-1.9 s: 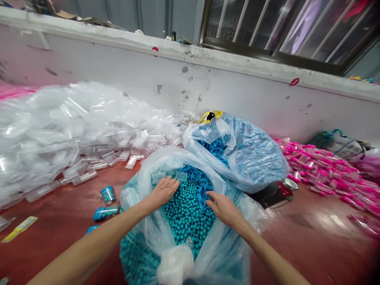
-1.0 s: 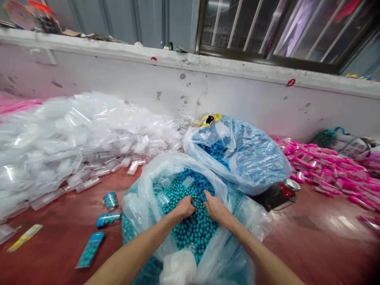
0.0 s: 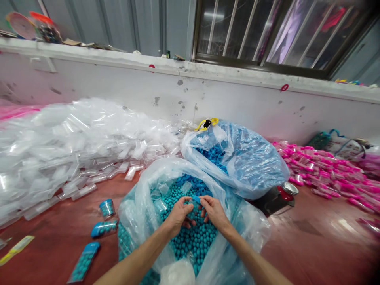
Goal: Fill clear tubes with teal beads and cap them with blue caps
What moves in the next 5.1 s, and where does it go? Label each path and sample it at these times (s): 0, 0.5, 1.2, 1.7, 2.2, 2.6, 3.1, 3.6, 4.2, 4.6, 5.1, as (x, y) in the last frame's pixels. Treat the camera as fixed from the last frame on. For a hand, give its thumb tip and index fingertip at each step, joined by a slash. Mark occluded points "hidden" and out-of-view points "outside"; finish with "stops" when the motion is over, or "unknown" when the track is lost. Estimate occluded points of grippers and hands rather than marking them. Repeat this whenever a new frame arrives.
clear plastic tube: (191, 211) (189, 213) (189, 218) (190, 219) (190, 221) (188, 218) (189, 224) (189, 228) (153, 219) (83, 240) (83, 240)
blue cap: (197, 200) (194, 203) (192, 209) (193, 209) (192, 210) (189, 206) (188, 211) (188, 215) (158, 211) (72, 246) (72, 246)
clear plastic tube: hidden hidden hidden hidden hidden hidden hidden hidden hidden (162, 205) (180, 230)
left hand: (196, 204)/(193, 202) (198, 208)/(192, 197) (193, 212)/(193, 203) (194, 214)/(191, 201) (194, 212)/(192, 205) (190, 209)/(189, 203) (193, 213)/(192, 209) (195, 217)/(192, 214) (158, 213)/(161, 205) (159, 200)/(160, 190) (182, 237)/(184, 232)
right hand: (199, 198)/(195, 199) (198, 202)/(196, 211) (196, 208)/(192, 212) (198, 209)/(193, 214) (198, 212)/(194, 214) (193, 211)/(188, 199) (184, 237)/(186, 205) (187, 244)/(186, 210) (180, 239)/(179, 211) (185, 190)/(184, 181) (204, 224)/(196, 223)

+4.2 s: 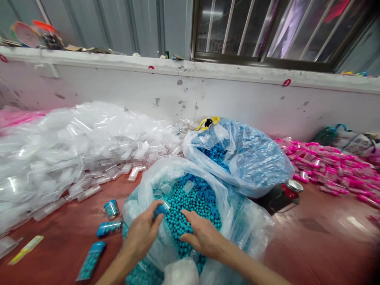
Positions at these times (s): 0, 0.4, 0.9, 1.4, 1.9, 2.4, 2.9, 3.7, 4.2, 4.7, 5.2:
clear plastic tube: (156, 218) (87, 239) stops
blue cap: (160, 210) (77, 244) stops
clear plastic tube: hidden (165, 204) (184, 230) (192, 218) (188, 219) (189, 222) (178, 219) (184, 224) (185, 221) (184, 227) (185, 226)
blue cap: hidden hidden hidden hidden hidden (202, 202) (197, 206) (187, 212) (189, 210) (187, 217) (187, 216)
left hand: (162, 213)/(164, 204) (162, 200)/(163, 190) (185, 236)/(187, 231) (200, 219)/(198, 215) (194, 217)/(191, 212) (195, 218)/(192, 216) (184, 211)/(181, 212) (190, 217)/(187, 206) (190, 222)/(186, 204) (189, 228)/(189, 211) (190, 217)/(188, 211)
right hand: (184, 238)/(182, 211) (188, 189)/(187, 180) (207, 223)/(200, 222) (206, 215)/(202, 215) (203, 205)/(202, 206) (202, 202)/(198, 194) (198, 215)/(197, 217) (195, 213)/(190, 222) (193, 213)/(189, 218) (194, 220)/(191, 232) (195, 212)/(191, 203)

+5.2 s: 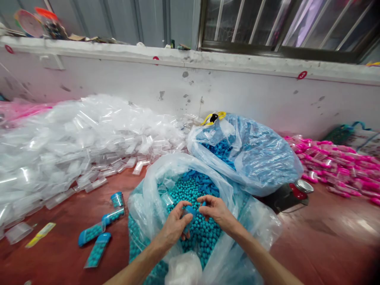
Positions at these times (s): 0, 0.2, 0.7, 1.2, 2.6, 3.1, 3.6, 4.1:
clear plastic tube: (188, 221) (188, 217) (191, 222) (167, 215) (116, 221) stops
blue cap: (191, 211) (191, 205) (190, 210) (171, 206) (114, 212) stops
left hand: (193, 213)/(191, 206) (192, 210)/(190, 202) (195, 214)/(194, 208) (170, 210)/(171, 202) (202, 209)/(200, 209) (201, 207)/(200, 208) (203, 210)/(199, 210) (202, 202)/(198, 204)
right hand: (198, 208)/(194, 198) (191, 219)/(189, 198) (186, 236)/(188, 205) unknown

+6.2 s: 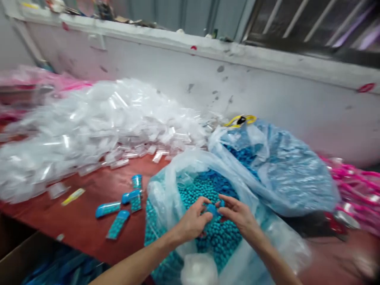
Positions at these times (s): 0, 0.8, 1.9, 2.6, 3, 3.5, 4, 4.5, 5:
clear plastic tube: (208, 216) (211, 225) hidden (117, 209) stops
blue cap: (211, 209) (212, 212) hidden (127, 203) stops
clear plastic tube: hidden hidden hidden (206, 196) (205, 211) (209, 217) (209, 219) (208, 219) (207, 222)
blue cap: hidden hidden hidden (216, 203) (216, 202) (221, 207) (223, 211) (217, 209) (214, 213)
left hand: (213, 217)/(214, 206) (217, 216)/(219, 213) (194, 190)/(197, 194) (211, 192)/(207, 196) (212, 204)/(207, 207) (217, 210)/(211, 211) (215, 211)/(213, 210) (215, 214)/(214, 210) (214, 215)/(214, 211)

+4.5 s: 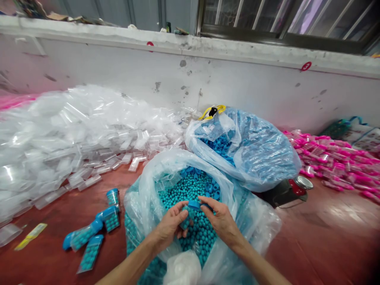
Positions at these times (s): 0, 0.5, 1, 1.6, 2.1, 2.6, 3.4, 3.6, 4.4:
clear plastic tube: (187, 217) (186, 220) (188, 220) (189, 226) (189, 222) (185, 222) (189, 220) (190, 226) (191, 230)
blue cap: (194, 204) (191, 209) (192, 209) (193, 216) (193, 211) (189, 212) (190, 209) (191, 212) (190, 213)
right hand: (201, 208)/(194, 201) (199, 213)/(192, 212) (199, 212)/(193, 213) (200, 219)/(196, 223) (199, 218)/(195, 221) (196, 211)/(198, 197) (188, 246)/(191, 202) (184, 239)/(189, 203) (187, 241)/(189, 208)

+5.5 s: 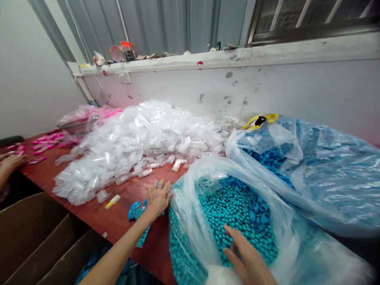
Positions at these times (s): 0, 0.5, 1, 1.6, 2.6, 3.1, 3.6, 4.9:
clear plastic tube: hidden hidden hidden hidden hidden hidden (215, 188) (230, 212)
plastic bag of teal beads: (240, 234) (240, 234) (240, 234) (247, 232) (248, 228) (248, 227) (241, 230) (241, 230)
right hand: (227, 248)/(221, 228) (227, 251)/(218, 237) (340, 283)/(331, 262) (296, 279)/(298, 263) unknown

